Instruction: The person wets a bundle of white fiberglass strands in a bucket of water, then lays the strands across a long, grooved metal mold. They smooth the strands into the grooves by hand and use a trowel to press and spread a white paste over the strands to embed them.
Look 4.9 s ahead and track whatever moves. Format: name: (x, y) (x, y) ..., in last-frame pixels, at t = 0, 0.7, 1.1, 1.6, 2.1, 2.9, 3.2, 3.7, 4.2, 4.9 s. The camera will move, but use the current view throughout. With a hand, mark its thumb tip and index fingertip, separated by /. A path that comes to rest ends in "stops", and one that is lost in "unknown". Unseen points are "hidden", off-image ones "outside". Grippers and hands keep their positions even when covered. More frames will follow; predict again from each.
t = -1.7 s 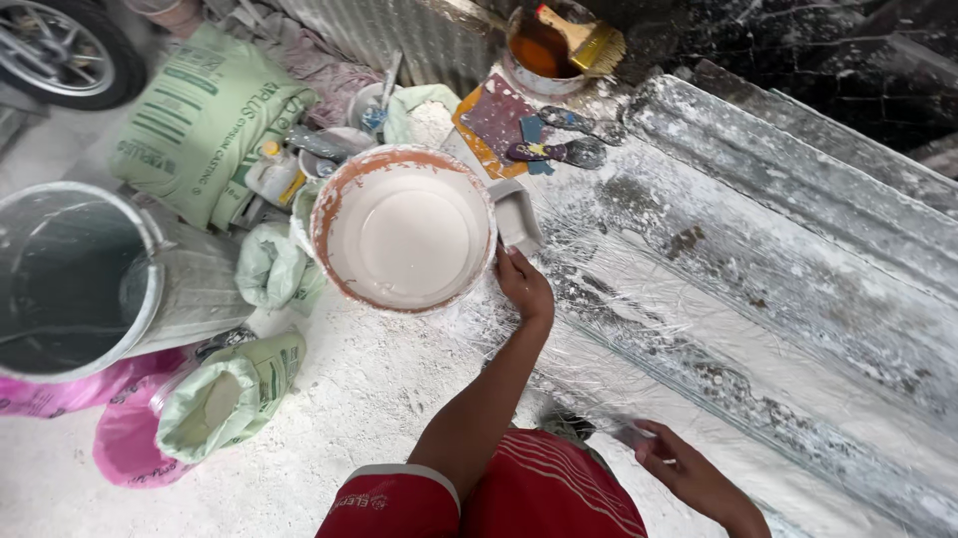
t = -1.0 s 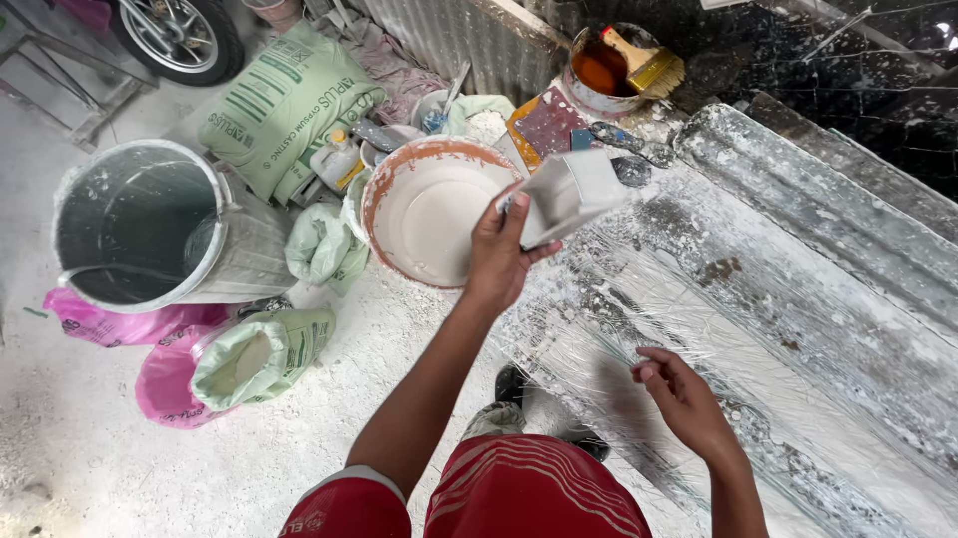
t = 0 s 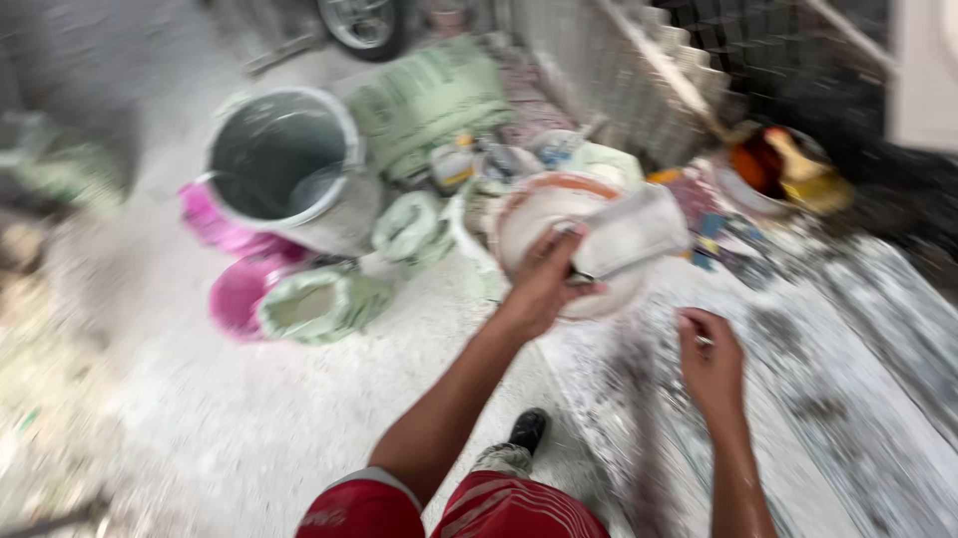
white cut-off plastic bottle scoop with black cap: (629, 233) (538, 264) (541, 235) (585, 245) (582, 247) (579, 251) (611, 231) (764, 364) (738, 374) (752, 391)
left hand: (583, 230)/(594, 225) (495, 279)/(510, 264) (510, 253)/(507, 233) (577, 261)/(557, 230) (576, 254)/(589, 236) (553, 250)/(560, 236) (576, 233)/(586, 219) (738, 340)/(738, 332) (724, 356)/(727, 345) (742, 377)/(746, 358)
right hand: (675, 318)/(677, 306) (566, 342)/(561, 327) (572, 341)/(565, 330) (611, 327)/(607, 316) (661, 374)/(655, 362) (731, 465)/(722, 452) (754, 503)/(747, 488) outside outside outside

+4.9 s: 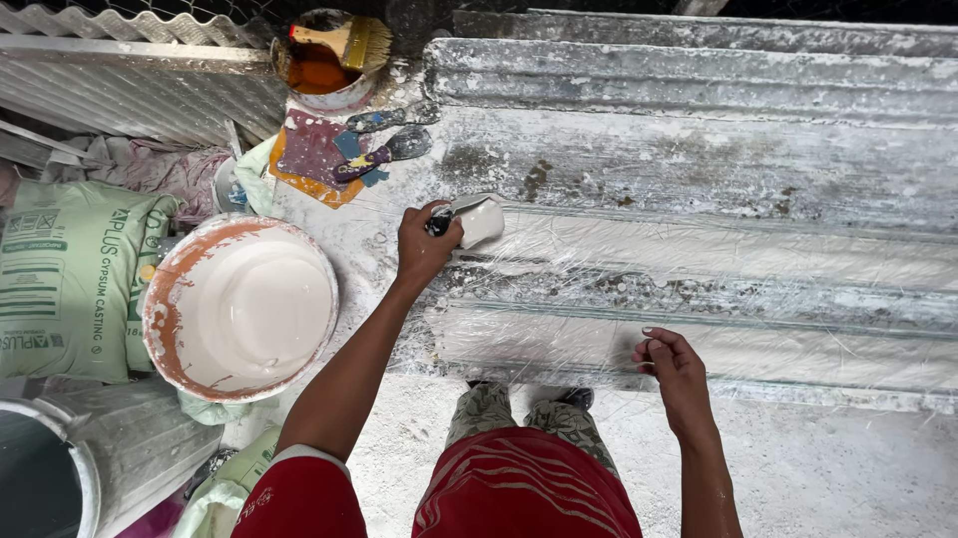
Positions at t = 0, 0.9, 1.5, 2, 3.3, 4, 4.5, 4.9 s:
white cut-off plastic bottle scoop with black cap: (474, 221) (735, 238) outside outside outside outside outside outside
left hand: (458, 222)/(449, 205) (728, 230)/(713, 212) outside outside outside outside outside outside
right hand: (656, 343)/(645, 335) outside/(948, 448) outside outside outside outside outside outside

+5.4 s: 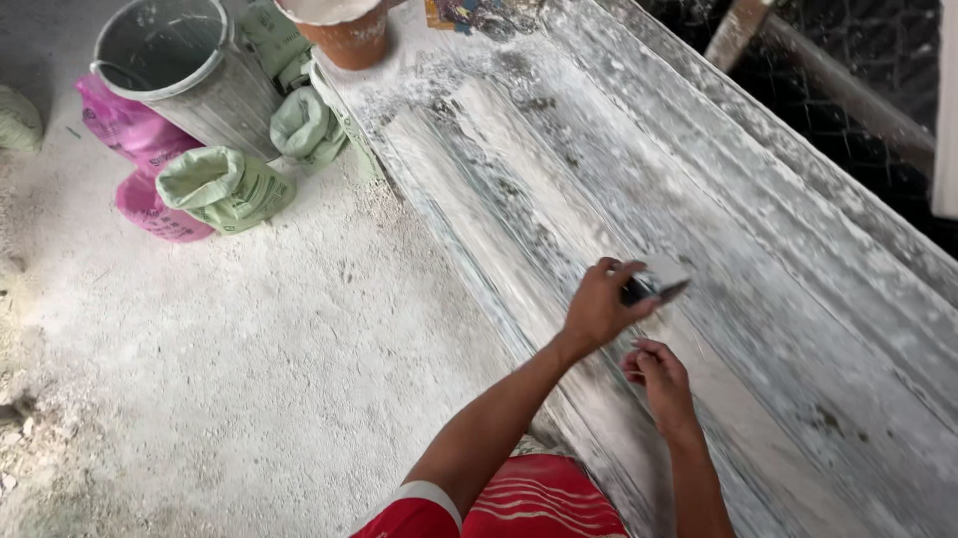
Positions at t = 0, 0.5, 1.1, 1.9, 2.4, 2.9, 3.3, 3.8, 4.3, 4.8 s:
white cut-off plastic bottle scoop with black cap: (656, 291) (454, 94) (371, 56) (370, 9) (387, 65) (414, 136) (418, 142) (453, 180) (560, 317) outside
left hand: (649, 305)/(637, 265) (431, 100)/(432, 101) (363, 58)/(370, 38) (346, 12)/(356, 13) (354, 56)/(371, 57) (396, 124)/(407, 123) (405, 135)/(414, 125) (445, 170)/(457, 159) (554, 302)/(570, 284) outside
right hand: (643, 352)/(632, 343) (527, 235)/(522, 233) (461, 180)/(460, 179) (467, 192)/(467, 189) (472, 286)/(474, 282) (445, 342)/(452, 336) (419, 355)/(429, 349) (427, 404)/(438, 397) outside outside

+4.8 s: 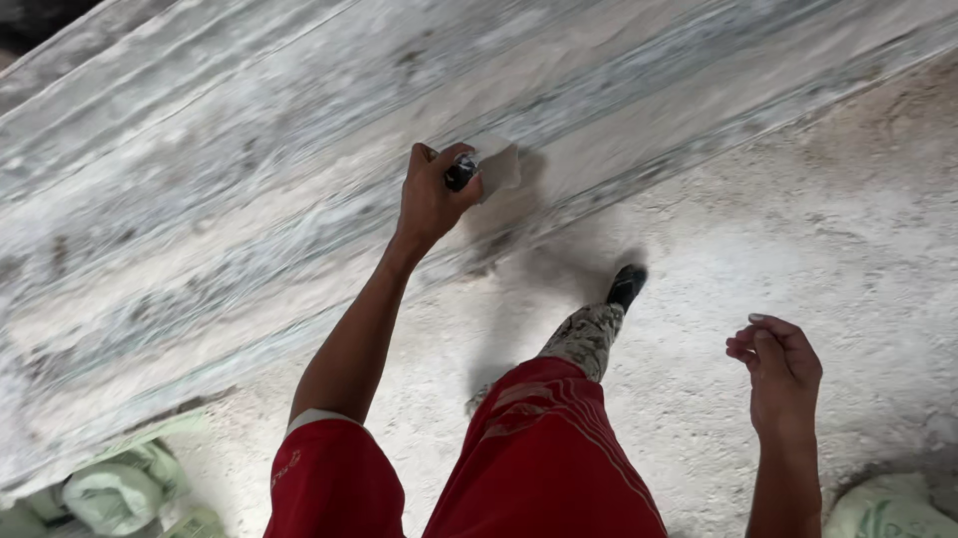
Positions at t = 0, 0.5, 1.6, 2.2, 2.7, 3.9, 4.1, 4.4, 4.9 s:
white cut-off plastic bottle scoop with black cap: (491, 170) (791, 1) outside outside outside (251, 299) (173, 329) (42, 397) outside
left hand: (479, 180)/(468, 150) (756, 60)/(756, 17) outside outside (841, 26)/(815, 2) (281, 293)/(239, 296) (218, 331)/(172, 332) (95, 381)/(48, 385) (29, 316)/outside
right hand: (763, 336)/(756, 322) outside outside outside outside (352, 275)/(351, 283) (289, 275)/(290, 281) (245, 266)/(248, 269) (155, 265)/(159, 258)

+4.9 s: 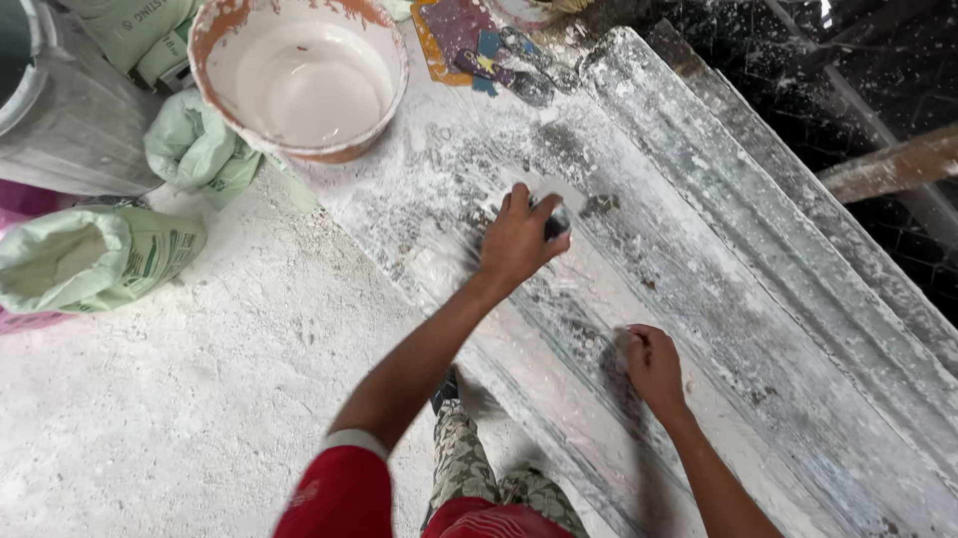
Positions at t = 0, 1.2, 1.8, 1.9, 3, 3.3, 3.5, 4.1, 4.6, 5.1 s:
white cut-off plastic bottle scoop with black cap: (557, 206) (418, 155) stops
left hand: (559, 238)/(547, 199) (468, 318)/(419, 292) outside outside outside outside outside outside outside outside
right hand: (632, 334)/(630, 323) (561, 286)/(561, 243) (739, 487)/(731, 436) (785, 533)/(775, 480) outside outside outside outside outside outside

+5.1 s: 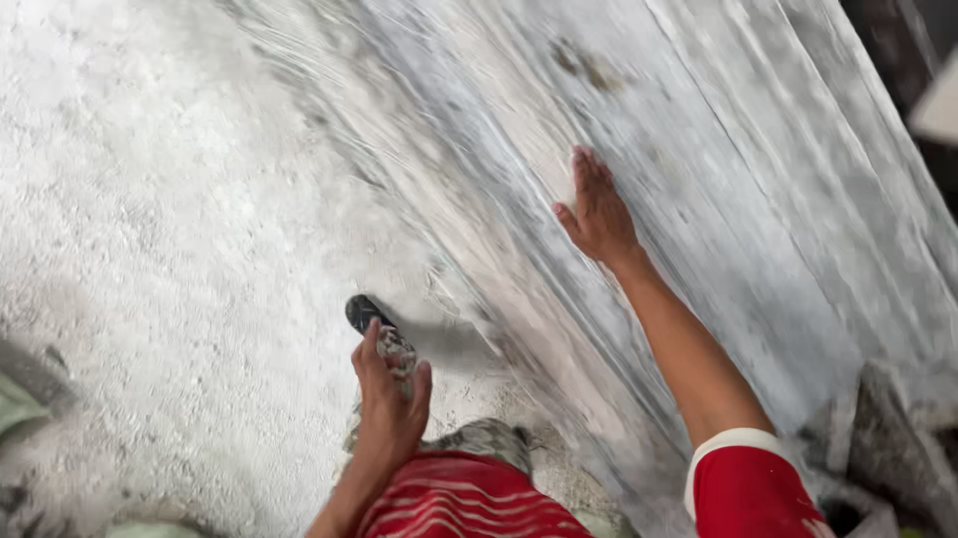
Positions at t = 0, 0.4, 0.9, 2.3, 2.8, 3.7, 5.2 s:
left hand: (417, 367)/(366, 321) (137, 165)/(42, 112) outside outside outside outside (364, 473)/(318, 419)
right hand: (547, 201)/(572, 145) outside outside outside outside outside (549, 342)/(555, 293)

